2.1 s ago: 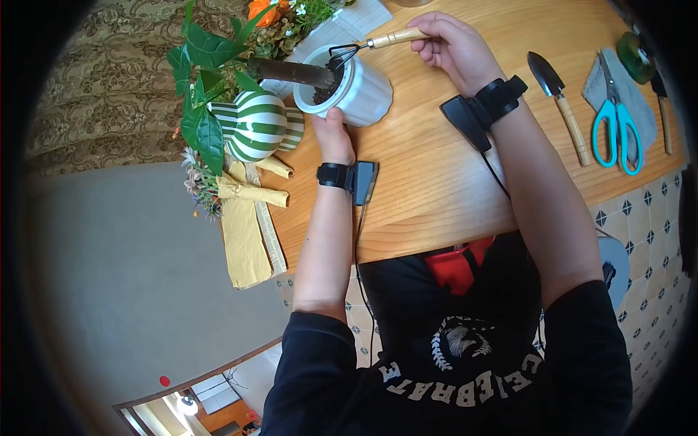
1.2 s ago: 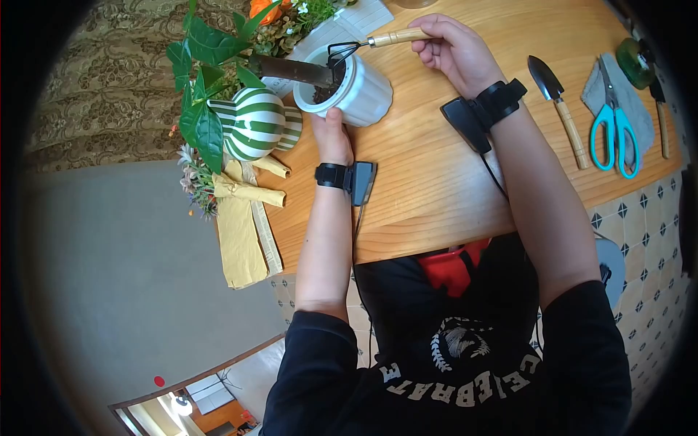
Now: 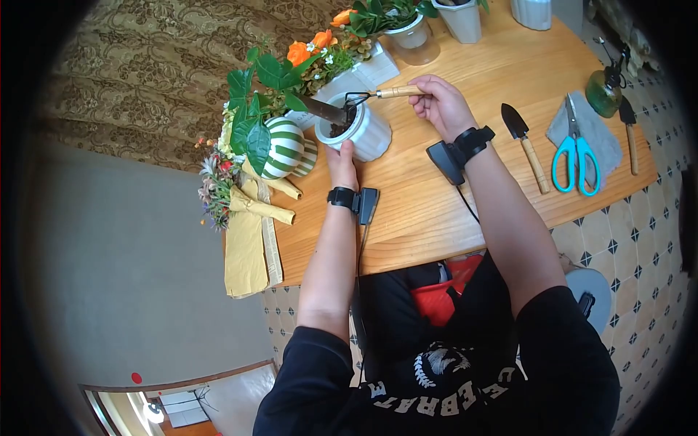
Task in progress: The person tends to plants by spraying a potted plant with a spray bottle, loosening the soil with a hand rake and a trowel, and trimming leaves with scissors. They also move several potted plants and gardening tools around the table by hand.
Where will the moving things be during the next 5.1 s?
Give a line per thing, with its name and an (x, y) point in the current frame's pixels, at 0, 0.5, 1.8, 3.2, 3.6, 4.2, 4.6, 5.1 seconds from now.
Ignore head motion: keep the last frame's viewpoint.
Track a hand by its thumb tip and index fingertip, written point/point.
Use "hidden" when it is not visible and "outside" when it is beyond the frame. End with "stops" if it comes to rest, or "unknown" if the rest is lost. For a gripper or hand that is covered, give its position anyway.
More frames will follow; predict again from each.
small hand rake with wooden handle: (388, 93) (392, 84) (388, 94) (394, 91) (383, 120) (390, 151) stops
left hand: (346, 138)/(335, 125) (343, 140)/(334, 125) (345, 142)/(334, 123) (358, 143)/(327, 124) (357, 144)/(325, 125) (360, 146)/(325, 126) stops
right hand: (421, 83)/(411, 85) (425, 75)/(416, 77) (420, 82)/(406, 81) (411, 90)/(390, 84) (389, 146)/(398, 123) (394, 181)/(395, 171) (393, 174)/(393, 166) (394, 175)/(393, 168)

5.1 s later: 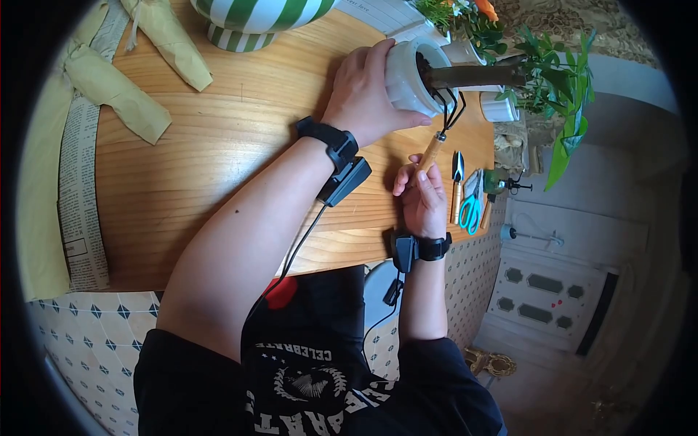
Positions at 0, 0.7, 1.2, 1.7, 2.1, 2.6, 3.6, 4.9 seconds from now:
small hand rake with wooden handle: (436, 144) (459, 144) (470, 149) (475, 157) (451, 148) (462, 148) (476, 148) (461, 141)
right hand: (422, 172)/(412, 158) (443, 178)/(434, 163) (455, 185)/(443, 169) (457, 191)/(445, 175) (445, 186)/(431, 172) (457, 188)/(438, 172) (476, 181)/(460, 175) (462, 178)/(437, 163)

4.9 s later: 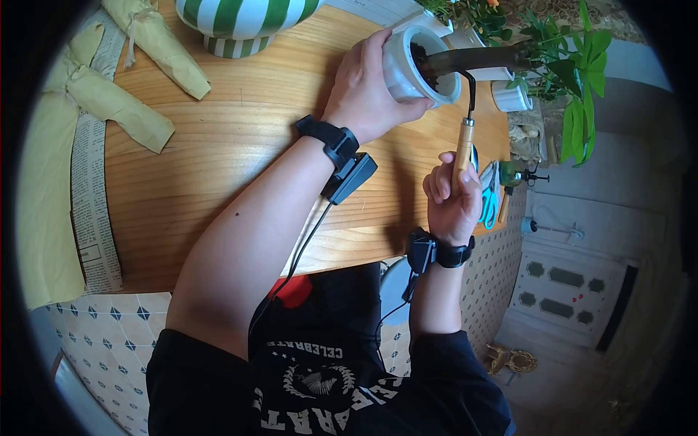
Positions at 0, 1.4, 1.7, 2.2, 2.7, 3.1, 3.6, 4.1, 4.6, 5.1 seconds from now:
small hand rake with wooden handle: (467, 131) (516, 122) (498, 125) (485, 107) (472, 95) (463, 92) (452, 98) (459, 109) (462, 109) (453, 107)
money tree in white ribbed pot: (428, 66) (431, 67) (430, 69) (429, 68) (418, 75) (396, 82) (392, 83) (394, 85) (392, 82) (390, 80)
left hand: (422, 102)/(389, 31) (424, 111)/(391, 34) (424, 110)/(388, 36) (424, 111)/(392, 36) (417, 123)/(389, 49) (393, 145)/(361, 62) (387, 141)/(353, 68) (392, 140)/(359, 76) unknown
right hand: (469, 170)/(443, 155) (500, 128)/(482, 143) (488, 128)/(469, 136) (459, 115)/(450, 110) (459, 111)/(447, 107) (456, 108)/(435, 103) (461, 118)/(436, 108) (465, 131)/(447, 118) (468, 132)/(447, 117) (460, 126)/(444, 123)

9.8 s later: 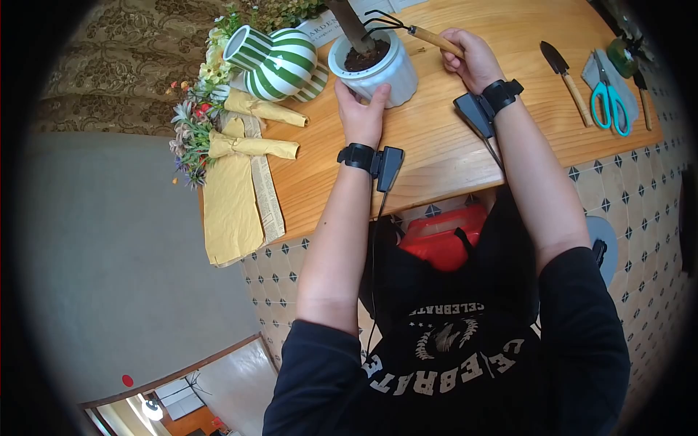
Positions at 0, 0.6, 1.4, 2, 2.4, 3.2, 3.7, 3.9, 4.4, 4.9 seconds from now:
small hand rake with wooden handle: (420, 34) (427, 27) (431, 24) (423, 30) (424, 33) (427, 27) stops
right hand: (448, 32)/(440, 40) (461, 19)/(447, 23) (472, 14)/(447, 20) (461, 19)/(441, 20) (455, 23)/(434, 24) (461, 20)/(437, 19) stops

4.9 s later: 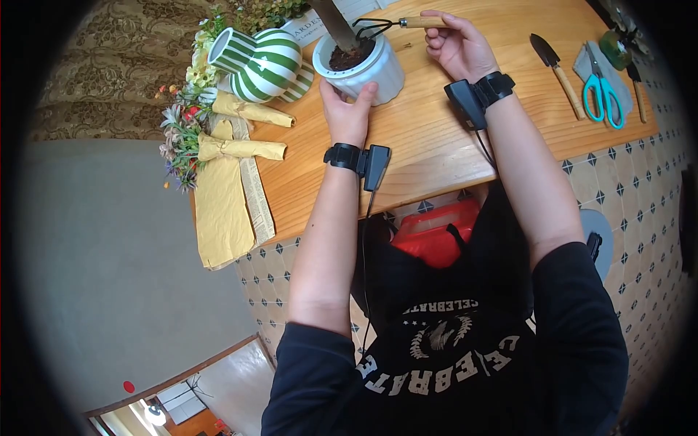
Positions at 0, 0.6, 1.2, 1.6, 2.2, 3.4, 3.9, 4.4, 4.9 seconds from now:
small hand rake with wooden handle: (411, 22) (413, 22) (417, 28) (416, 28) (414, 41) (417, 55) (413, 56) (413, 58) (414, 62)
left hand: (375, 82)/(341, 65) (375, 84)/(339, 67) (374, 87)/(329, 66) (375, 88)/(326, 67) (377, 92)/(319, 69) (371, 107)/(319, 87) unknown
right hand: (447, 15)/(421, 13) (454, 16)/(426, 14) (450, 21)/(434, 26) (446, 20)/(432, 30) (440, 44)/(438, 45) (416, 78)/(430, 88) (424, 58)/(426, 84) stops

